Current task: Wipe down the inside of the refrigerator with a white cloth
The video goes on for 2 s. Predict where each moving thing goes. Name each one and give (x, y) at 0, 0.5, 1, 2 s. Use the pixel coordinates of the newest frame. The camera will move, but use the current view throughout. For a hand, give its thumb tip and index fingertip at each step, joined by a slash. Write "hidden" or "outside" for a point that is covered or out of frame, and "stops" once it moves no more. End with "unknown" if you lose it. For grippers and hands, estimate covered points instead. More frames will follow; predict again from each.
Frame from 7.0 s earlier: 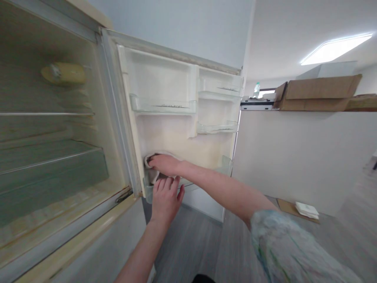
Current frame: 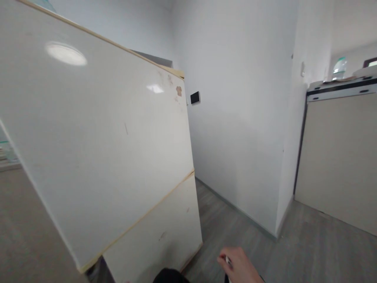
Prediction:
white cloth: (228, 261) outside outside (124, 240)

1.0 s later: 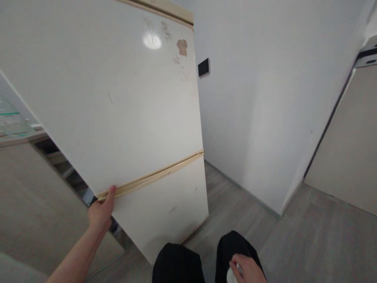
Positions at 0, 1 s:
white cloth: (233, 274) (135, 215)
left hand: (117, 190)/(113, 202) (114, 214)/(113, 214)
right hand: (233, 262)/(233, 270) (129, 196)/(127, 194)

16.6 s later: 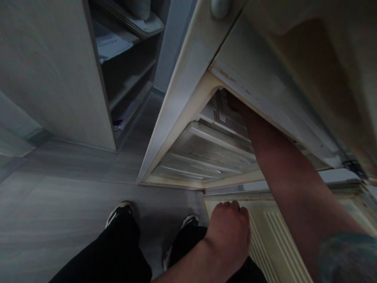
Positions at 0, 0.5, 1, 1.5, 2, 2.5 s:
white cloth: hidden hidden (260, 155) (241, 189) (262, 216) (307, 215)
translucent freezer drawer: (221, 145) (221, 145) (221, 145) (228, 148) (231, 165) (237, 198)
left hand: (244, 222)/(243, 222) (243, 217)/(244, 219) (237, 186)/(232, 175) (250, 167)/(243, 158) (251, 186)/(240, 178) (270, 242)/(254, 229)

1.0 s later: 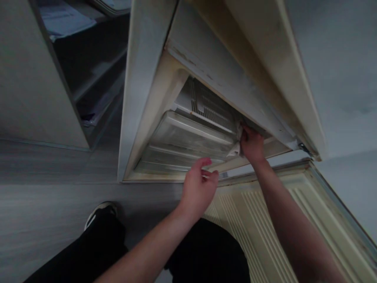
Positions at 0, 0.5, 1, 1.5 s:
white cloth: (237, 144) (219, 175) (236, 195) (271, 190)
translucent freezer drawer: (197, 135) (203, 137) (207, 153) (211, 181)
left hand: (215, 172)/(211, 163) (223, 153)/(218, 145) (224, 169)/(215, 164) (237, 214)/(228, 206)
right hand: (242, 132)/(236, 127) (229, 165)/(224, 161) (249, 186)/(240, 180) (283, 175)/(266, 178)

